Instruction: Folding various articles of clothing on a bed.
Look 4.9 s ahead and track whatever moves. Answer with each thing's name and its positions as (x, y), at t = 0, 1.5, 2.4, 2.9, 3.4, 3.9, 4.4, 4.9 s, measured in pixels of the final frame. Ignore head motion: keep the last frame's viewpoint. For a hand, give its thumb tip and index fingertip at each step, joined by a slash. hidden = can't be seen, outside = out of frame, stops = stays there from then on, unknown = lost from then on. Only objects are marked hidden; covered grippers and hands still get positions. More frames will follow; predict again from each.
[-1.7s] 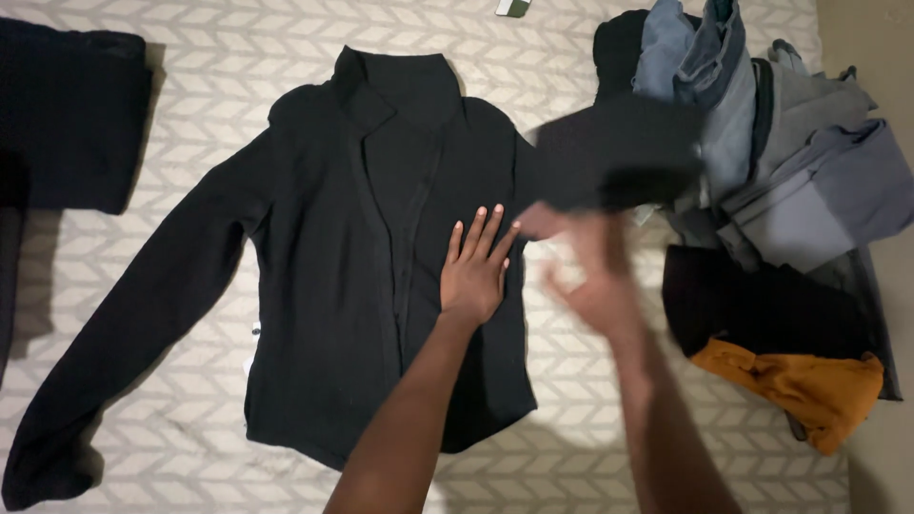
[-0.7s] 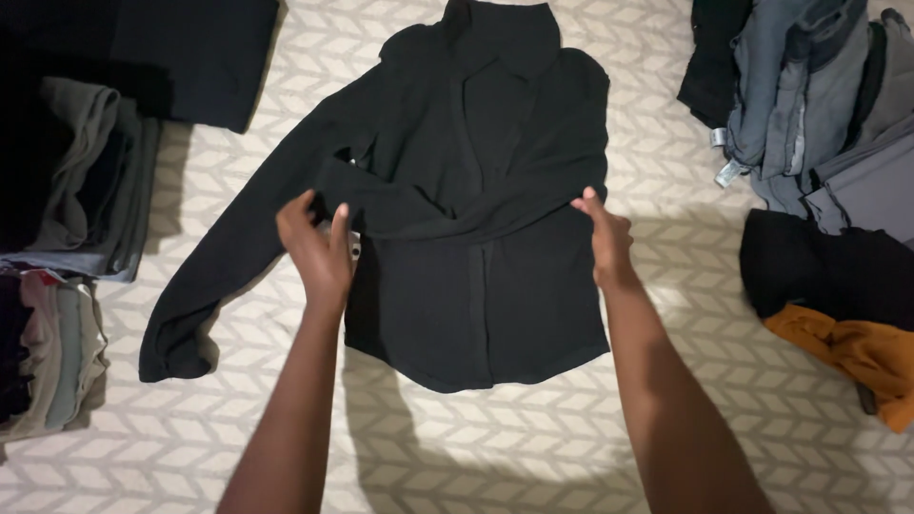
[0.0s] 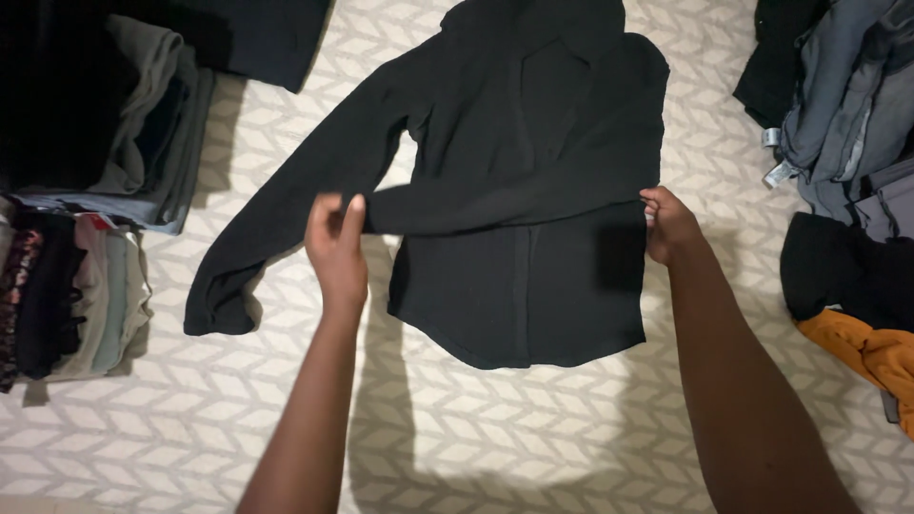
black long-sleeved collared shirt: (526, 178) (543, 184) (533, 185) (539, 176) (534, 176) (529, 180) (529, 175) (528, 183)
left hand: (364, 202)/(361, 212) (396, 322)/(368, 302) (383, 311)/(378, 304) (376, 289)/(371, 278) (370, 287)/(371, 280) (377, 281)/(381, 277) (388, 278)/(386, 273) (416, 307)/(372, 277)
right hand: (642, 189)/(654, 200) (585, 195)/(592, 189) (640, 191)/(635, 183) (684, 99)/(678, 74) (664, 53)/(665, 57) (673, 47)/(677, 62) (665, 73)/(681, 116) (656, 166)/(671, 148)

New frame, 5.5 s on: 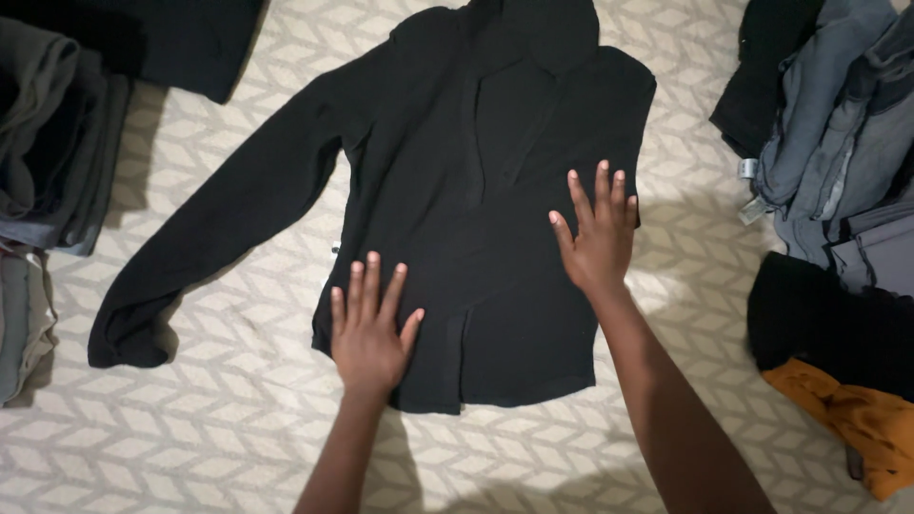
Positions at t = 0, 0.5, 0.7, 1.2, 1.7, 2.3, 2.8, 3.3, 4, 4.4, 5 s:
black long-sleeved collared shirt: (481, 217) (486, 209) (490, 207) (493, 229) (505, 224) (488, 209) stops
left hand: (421, 309)/(406, 266) (424, 300)/(394, 258) (435, 294)/(413, 249) (373, 282)/(351, 242) (317, 104)/(301, 105) (277, 102)/(259, 82) (377, 190)/(378, 152) (384, 205)/(388, 167) (387, 211)/(398, 171) (422, 204)/(438, 172) (467, 186)/(487, 155)
right hand: (555, 211)/(578, 172) (544, 209)/(586, 172) (506, 227)/(542, 184) (554, 126)/(579, 98) (429, 15)/outside outside (484, 79)/(497, 96) (487, 132)/(512, 149) (498, 208)/(509, 193) (505, 299)/(511, 323) (463, 391)/(477, 405)

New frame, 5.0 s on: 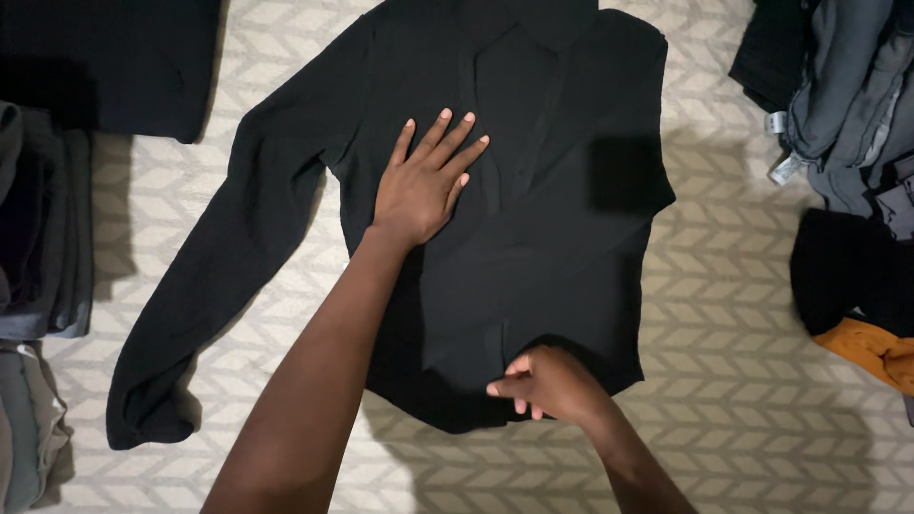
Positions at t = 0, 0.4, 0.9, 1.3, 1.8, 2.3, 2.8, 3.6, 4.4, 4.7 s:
black long-sleeved collared shirt: (500, 203) (492, 207) (479, 206) (408, 221) (420, 230) (492, 198) (493, 208) (502, 218) (500, 212) (496, 204)
left hand: (469, 177)/(486, 140) (472, 211)/(467, 152) (184, 308)/(153, 281) (189, 338)/(173, 307) (444, 345)/(427, 295) (418, 295)/(416, 268) (367, 185)/(351, 154) (343, 200)/(340, 168) (382, 206)/(339, 154) (375, 197)/(338, 152)
right hand: (493, 385)/(508, 397) (489, 360)/(515, 378) (352, 217)/(345, 194) (332, 202)/(331, 185) (410, 248)/(416, 264) (588, 248)/(574, 232) (584, 306)/(566, 273) (389, 57)/(412, 48) (586, 305)/(576, 307) (556, 339)/(579, 319)

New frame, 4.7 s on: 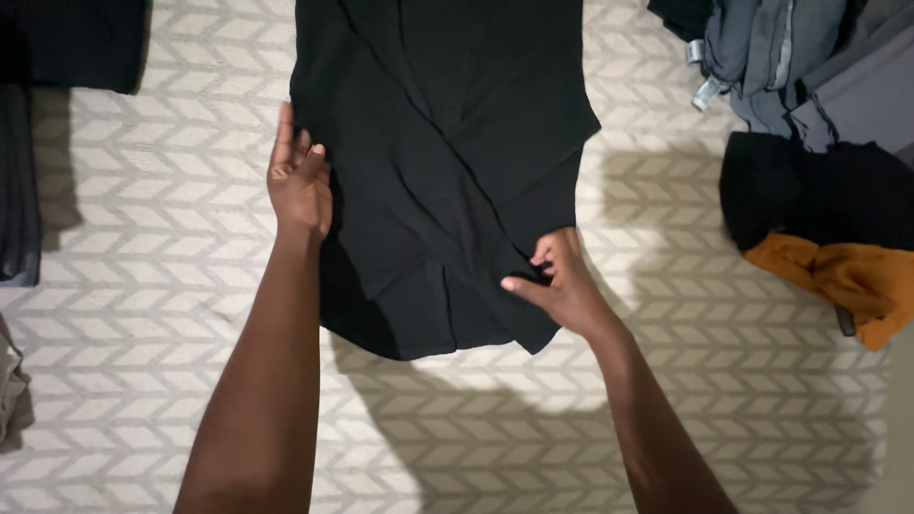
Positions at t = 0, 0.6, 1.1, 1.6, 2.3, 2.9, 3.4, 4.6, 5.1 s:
black long-sleeved collared shirt: (443, 150) (440, 157) (431, 155) (435, 156) (430, 159) (429, 157) (425, 161) (434, 162) (422, 158)
left hand: (323, 150)/(282, 106) (293, 143)/(275, 111) (283, 142)/(268, 109) (282, 141)/(267, 106) (275, 144)/(263, 110) (262, 142)/(256, 112) (247, 148)/(247, 118) (358, 99)/(335, 48) (249, 271)/(259, 260)
right hand: (509, 281)/(532, 262) (554, 282)/(554, 274) (557, 312)/(554, 291) (552, 314)/(559, 313) (589, 299)/(590, 301) (567, 323)/(570, 328) (553, 307)/(574, 296) (546, 273)/(591, 248) (459, 261)/(481, 217)

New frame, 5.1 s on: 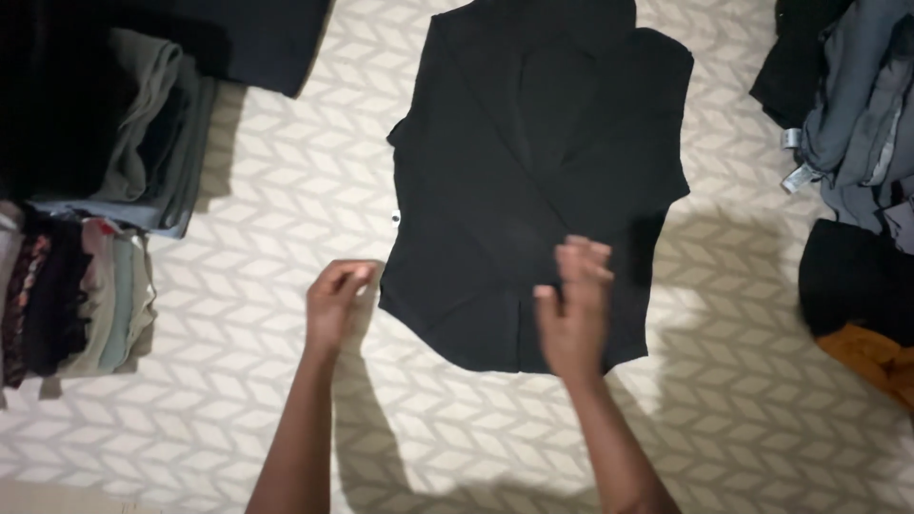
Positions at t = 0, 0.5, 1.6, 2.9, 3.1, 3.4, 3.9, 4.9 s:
left hand: (350, 264)/(358, 255) (390, 294)/(378, 290) (487, 273)/(459, 226) (519, 230)/(508, 186) (521, 228)/(510, 184) (541, 237)/(522, 186) (641, 374)/(627, 304) (627, 377)/(617, 313)
right hand: (551, 286)/(578, 248) (430, 332)/(406, 298) (555, 276)/(587, 241) (580, 195)/(618, 159) (581, 193)/(619, 158) (597, 179)/(629, 145) (653, 100)/(688, 69) (665, 58)/(660, 64)

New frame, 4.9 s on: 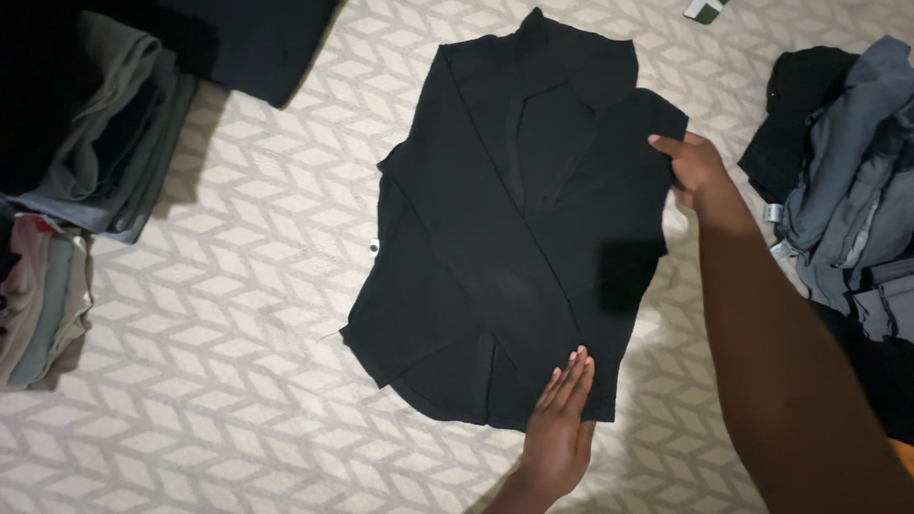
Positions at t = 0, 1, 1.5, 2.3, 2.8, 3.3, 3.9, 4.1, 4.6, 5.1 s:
black long-sleeved collared shirt: (517, 236) (460, 200) (452, 201) (452, 201) (452, 201) (447, 249) (452, 258) stops
left hand: (585, 419)/(584, 357) (365, 335)/(387, 317) (365, 281)/(355, 257) (420, 240)/(453, 214) (353, 315)/(413, 303) (365, 372)/(417, 364) (403, 321)/(380, 348) (412, 320)/(383, 350) (382, 324)/(378, 321) (396, 392)/(426, 327)
right hand: (653, 132)/(648, 135) (448, 37)/(470, 22) (415, 190)/(424, 148) (464, 307)/(449, 270) (493, 356)/(449, 319) (526, 383)/(474, 370) (508, 330)/(522, 360) (510, 323)/(512, 358) (522, 318)/(526, 325) (490, 393)/(481, 327)

